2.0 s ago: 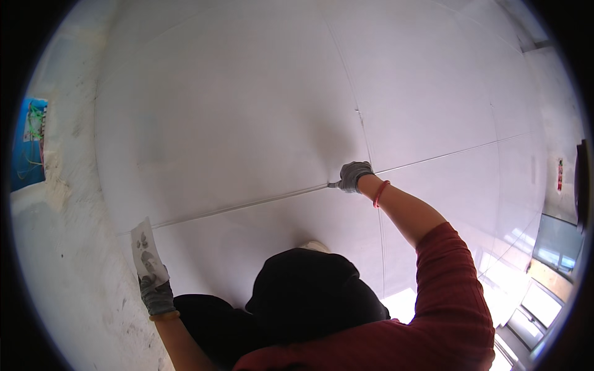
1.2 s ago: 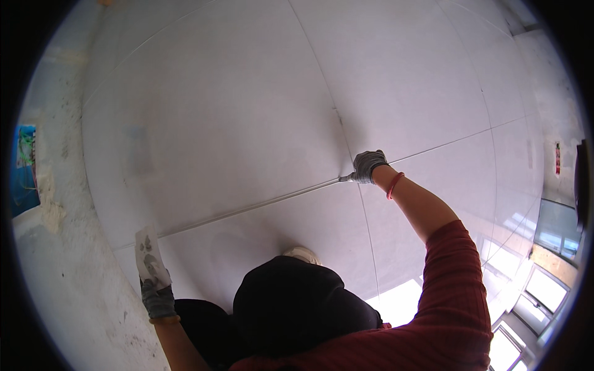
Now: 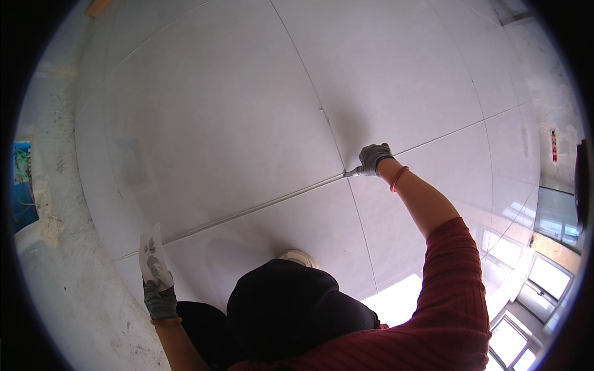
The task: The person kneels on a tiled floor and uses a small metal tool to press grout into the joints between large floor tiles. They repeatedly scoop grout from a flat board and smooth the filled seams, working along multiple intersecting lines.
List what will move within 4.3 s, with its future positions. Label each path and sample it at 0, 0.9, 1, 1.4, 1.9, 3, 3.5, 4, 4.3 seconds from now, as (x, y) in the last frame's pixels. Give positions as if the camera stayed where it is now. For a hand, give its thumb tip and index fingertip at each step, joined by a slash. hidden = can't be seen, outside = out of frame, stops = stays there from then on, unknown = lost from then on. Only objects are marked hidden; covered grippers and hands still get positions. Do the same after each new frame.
small metal grout tool: (355, 172) (374, 164) (380, 162) (418, 147) (449, 151) (288, 237) (209, 320) hidden hidden
white grout-smeared sheet: (154, 260) (158, 251) (159, 250) (169, 236) (205, 214) (234, 214) (153, 278) hidden outside
left hand: (150, 279)/(148, 268) (153, 271)/(151, 258) (154, 269)/(153, 257) (165, 258)/(166, 241) (200, 237)/(203, 212) (236, 242)/(237, 220) (160, 301)/(156, 270) unknown
right hand: (352, 175)/(369, 164) (370, 167)/(388, 156) (376, 164)/(395, 154) (419, 145)/(427, 142) (447, 149)/(452, 159) (288, 243)/(304, 238) (229, 344)/(235, 345) unknown

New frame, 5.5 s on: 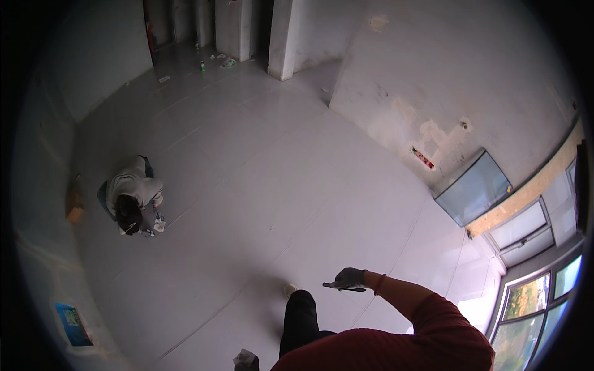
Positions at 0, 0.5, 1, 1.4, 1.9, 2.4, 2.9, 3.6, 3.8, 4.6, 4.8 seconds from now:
small metal grout tool: (338, 287) (324, 243) (282, 265) (262, 281) (259, 283) (258, 283) (261, 281) (284, 263) (290, 258) (295, 250) (295, 249)
white grout-smeared sheet: (245, 359) (273, 318) (286, 315) (278, 320) (280, 318) (280, 318) (280, 319) (276, 325) (274, 326) (269, 331) (268, 331)
left hand: (240, 351)/(238, 352) (275, 321)/(270, 317) (296, 315)/(287, 316) (287, 317)/(280, 318) (291, 318)/(286, 316) (291, 314)/(287, 314) (293, 312)/(288, 313) (286, 326)/(282, 324) (284, 326)/(280, 324) (281, 330)/(276, 329) (280, 330)/(276, 329)
right hand: (331, 288)/(341, 290) (320, 245)/(329, 245) (281, 266)/(287, 263) (260, 284)/(264, 281) (259, 285)/(263, 280) (259, 284)/(258, 285) (261, 283)/(264, 278) (284, 264)/(287, 259) (289, 259)/(292, 255) (296, 250)/(297, 246) (296, 249)/(298, 245)

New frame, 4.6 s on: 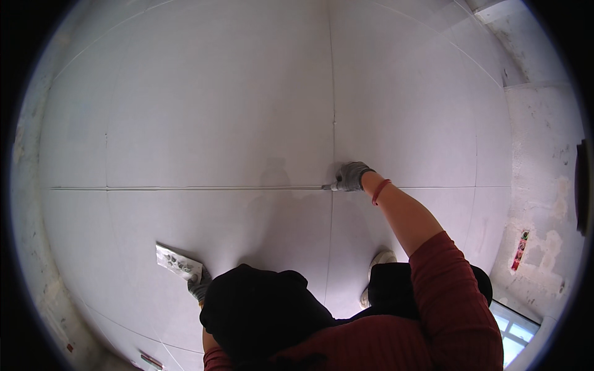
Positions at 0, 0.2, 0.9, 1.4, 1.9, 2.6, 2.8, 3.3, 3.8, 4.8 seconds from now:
small metal grout tool: (331, 187) (334, 186) (337, 185) (358, 184) (406, 183) (406, 192) (410, 188) (413, 189) (412, 188) (420, 184)
white grout-smeared sheet: (178, 262) (177, 262) (175, 260) (173, 258) (160, 282) (163, 255) (188, 170) (300, 146) (293, 149) (352, 163)
left hand: (194, 277)/(192, 267) (193, 276)/(191, 266) (191, 272)/(189, 265) (185, 269)/(185, 261) (163, 278)/(161, 268) (180, 261)/(173, 260) (208, 203)/(194, 191) (310, 161)/(305, 155) (296, 164)/(291, 152) (359, 181)/(347, 164)
right hand: (333, 189)/(343, 184) (335, 187)/(347, 183) (339, 184)/(349, 181) (359, 186)/(371, 181) (409, 184)/(414, 180) (413, 191)/(413, 188) (414, 188)/(414, 185) (419, 189)/(419, 189) (417, 190)/(417, 189) (423, 184)/(427, 184)

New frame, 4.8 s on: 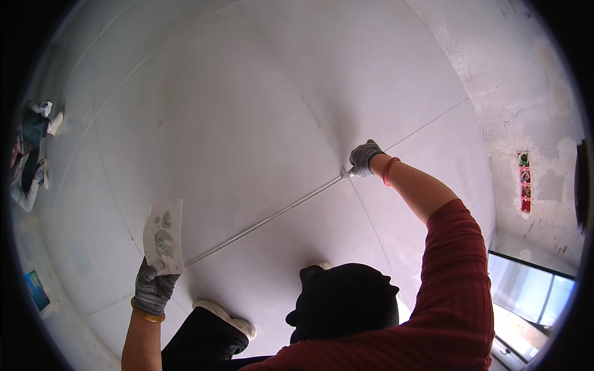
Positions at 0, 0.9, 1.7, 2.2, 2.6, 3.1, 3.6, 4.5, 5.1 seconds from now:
small metal grout tool: (348, 173) (351, 170) (382, 151) (423, 123) (406, 160) (397, 165) (408, 169) (448, 87) (441, 93)
white grout-smeared sheet: (164, 237) (166, 237) (166, 235) (180, 228) (193, 195) (297, 29) (307, 40) stops
left hand: (160, 266)/(160, 241) (159, 266)/(160, 239) (159, 265)/(160, 238) (168, 264)/(174, 228) (176, 267)/(188, 182) (280, 42)/(291, 27) (280, 50)/(266, 26) (244, 87)/(247, 43) (233, 95)/(245, 50)
right hand: (353, 172)/(362, 168) (353, 170)/(370, 168) (388, 150)/(393, 144) (427, 128)/(428, 131) (410, 153)/(403, 163) (399, 156)/(393, 170) (411, 161)/(397, 176) (450, 81)/(441, 92) (438, 88)/(436, 100)

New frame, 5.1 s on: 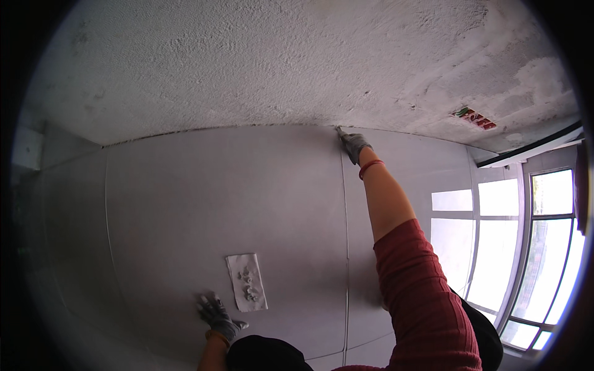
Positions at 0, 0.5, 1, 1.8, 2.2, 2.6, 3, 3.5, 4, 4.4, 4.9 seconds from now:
small metal grout tool: (342, 134) (341, 135) (340, 136) (346, 201) (348, 232) (349, 271) (350, 339) (402, 341) (416, 363) outside (306, 349)
white grout-smeared sheet: (247, 282) (247, 282) (247, 282) (247, 282) (247, 282) (247, 282) (247, 282) (247, 282) (246, 279) (254, 297) (311, 352)
right hand: (335, 136)/(343, 145) (333, 135)/(343, 144) (336, 137)/(343, 146) (352, 216)/(352, 213) (354, 249)/(353, 245) (352, 285)/(353, 282) (349, 338)/(357, 343) (399, 344)/(390, 340) (418, 365)/(416, 359) outside (299, 350)/(299, 344)

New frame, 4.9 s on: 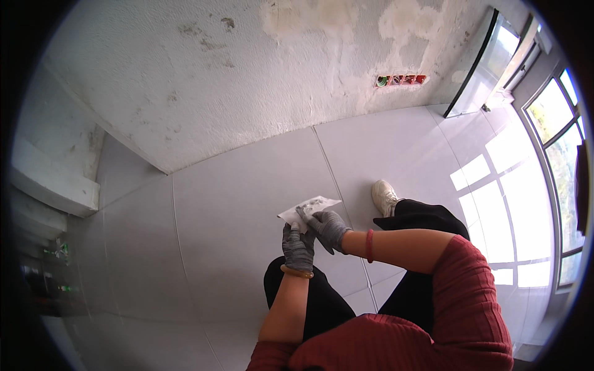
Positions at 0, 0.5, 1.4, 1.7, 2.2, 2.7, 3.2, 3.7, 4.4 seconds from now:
small metal grout tool: (310, 224) (324, 235) (423, 243) (468, 253) (464, 262) (475, 207) (477, 149) (433, 110) (430, 109)
white grout-smeared sheet: (307, 210) (304, 200) (338, 216) (345, 208) (446, 157) (444, 135) (434, 133) stops
left hand: (295, 223)/(296, 212) (295, 217)/(295, 209) (324, 220)/(323, 210) (322, 207)/(318, 200) (430, 148)/(424, 142) (435, 129)/(433, 130) (405, 135)/(402, 130) stops
right hand: (303, 218)/(307, 226) (320, 233)/(330, 243) (426, 246)/(433, 248) (468, 252)/(469, 260) (464, 259)/(463, 262) (476, 263)/(473, 266) (477, 146)/(480, 155) (434, 109)/(435, 115) (431, 107)/(433, 114)

